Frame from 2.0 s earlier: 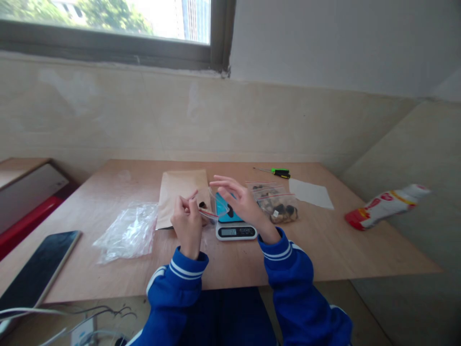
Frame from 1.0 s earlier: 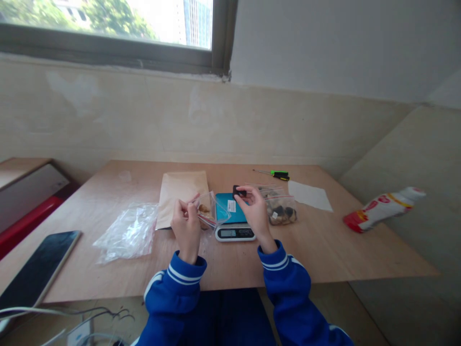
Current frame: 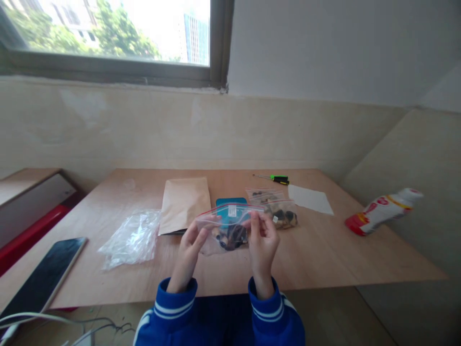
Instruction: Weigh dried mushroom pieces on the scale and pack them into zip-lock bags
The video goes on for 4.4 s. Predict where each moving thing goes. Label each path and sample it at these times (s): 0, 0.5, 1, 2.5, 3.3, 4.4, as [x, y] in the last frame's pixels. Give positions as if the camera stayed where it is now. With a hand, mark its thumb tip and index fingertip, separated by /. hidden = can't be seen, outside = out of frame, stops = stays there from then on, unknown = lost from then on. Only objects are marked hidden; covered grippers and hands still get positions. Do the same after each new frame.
clear zip-lock bag with red seal: [227, 231] [224, 244] [228, 242] [219, 248] [211, 237] [215, 244]
left hand: [203, 222]/[214, 220] [193, 225]/[197, 230] [195, 226]/[198, 228] [209, 231]/[207, 235] [202, 228]/[201, 224] [188, 226]/[194, 235]
right hand: [253, 213]/[248, 216] [254, 223]/[247, 223] [259, 226]/[252, 226] [215, 230]/[213, 231] [220, 222]/[211, 231] [238, 229]/[234, 236]

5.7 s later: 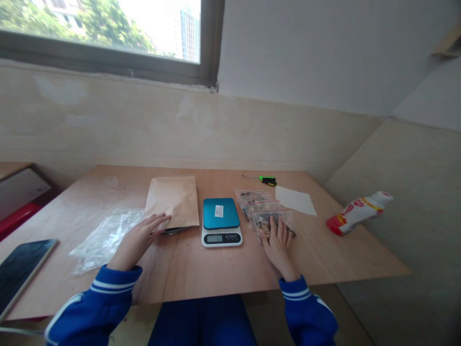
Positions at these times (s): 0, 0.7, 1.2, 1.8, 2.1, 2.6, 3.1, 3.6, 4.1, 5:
clear zip-lock bag with red seal: [275, 225] [268, 219] stops
handful of dried mushroom pieces: hidden hidden hidden [176, 222] [180, 220] [197, 205] [218, 207] [220, 211] [211, 208] [203, 216]
left hand: [166, 228]/[170, 217] [166, 200]/[168, 198] [178, 219]/[181, 213] [177, 212]/[178, 210] [177, 209]/[178, 210] [176, 198]/[176, 199] [172, 190]/[171, 192] [172, 192]/[172, 194] [171, 194]/[170, 196] [173, 196]/[173, 198]
right hand: [265, 229]/[273, 217] [183, 220]/[164, 216] unknown

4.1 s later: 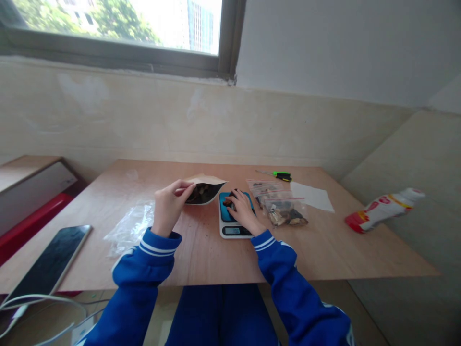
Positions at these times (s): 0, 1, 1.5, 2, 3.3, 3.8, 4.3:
brown kraft paper pouch: [200, 189] [201, 190] [195, 199] [195, 198] [197, 193] [194, 200] [194, 199]
left hand: [194, 186]/[193, 188] [196, 189]/[196, 191] [195, 218]/[196, 212] [191, 211]/[192, 208] [191, 195]/[191, 194] [190, 218]/[192, 212] [188, 215]/[190, 210]

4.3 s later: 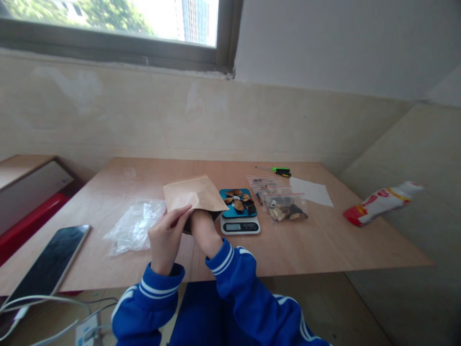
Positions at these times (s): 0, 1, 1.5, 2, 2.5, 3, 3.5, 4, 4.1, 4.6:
clear zip-lock bag with red seal: hidden hidden hidden hidden hidden hidden [142, 223] [199, 199] [203, 202] [215, 217]
left hand: [189, 212]/[190, 207] [184, 200]/[184, 197] [187, 218]/[188, 212] [187, 217]/[188, 212] [186, 210]/[187, 207] [173, 216]/[175, 209] [146, 221]/[146, 221] [206, 238]/[205, 215] [208, 240]/[213, 215] [218, 230]/[223, 224]

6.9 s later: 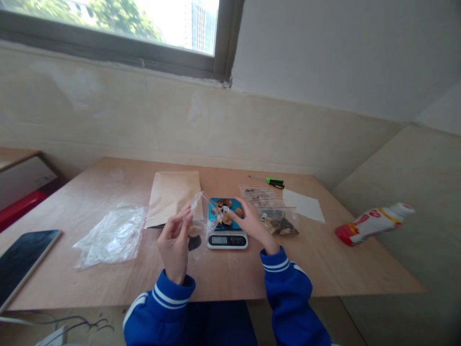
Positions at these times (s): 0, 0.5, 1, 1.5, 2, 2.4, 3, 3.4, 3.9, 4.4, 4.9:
clear zip-lock bag with red seal: [194, 223] [195, 223] [191, 227] [193, 229] [189, 229] [189, 230] [190, 229] [188, 228] [190, 230] [197, 232] [209, 255]
handful of dried mushroom pieces: [226, 212] [229, 211] [229, 212] [230, 204] hidden hidden hidden hidden hidden hidden hidden
left hand: [192, 217]/[190, 212] [187, 218]/[186, 214] [184, 221]/[184, 217] [189, 223]/[188, 218] [183, 223]/[183, 219] [180, 223]/[181, 219] [180, 218]/[180, 215] [172, 220]/[172, 216] [175, 222]/[175, 217] [179, 228]/[179, 222] [184, 236]/[182, 222]
right hand: [227, 211]/[231, 197] [237, 216]/[231, 213] [230, 215]/[230, 207] [234, 204]/[237, 202] [218, 205]/[215, 195] [223, 204]/[220, 203] [200, 209]/[197, 197] [212, 230]/[208, 221] [220, 209]/[216, 205] [205, 242]/[220, 211] [235, 247]/[228, 243]

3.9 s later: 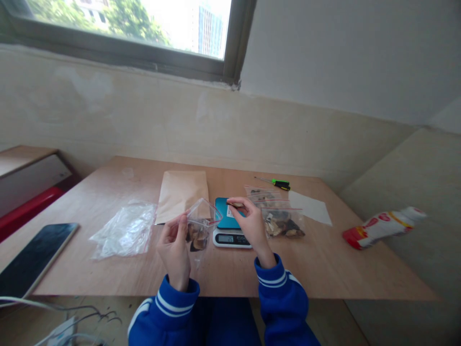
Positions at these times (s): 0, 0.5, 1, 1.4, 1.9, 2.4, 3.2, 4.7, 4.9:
clear zip-lock bag with red seal: [200, 227] [206, 229] [218, 251] [226, 263] [229, 257] [229, 252] [217, 254] [210, 249] [211, 254]
left hand: [185, 218]/[185, 215] [190, 224]/[189, 219] [195, 231]/[192, 218] [194, 234]/[196, 231] [202, 233]/[200, 232] [197, 236]/[195, 237] [212, 242]/[211, 239] [198, 237]/[197, 237] [195, 237]/[193, 237]
right hand: [228, 208]/[224, 204] [214, 238]/[227, 210] [244, 244]/[236, 240] [263, 244]/[249, 249] [271, 241]/[254, 255] [266, 237]/[248, 243] [226, 233]/[218, 244] [224, 240]/[219, 246] [227, 240]/[220, 244]

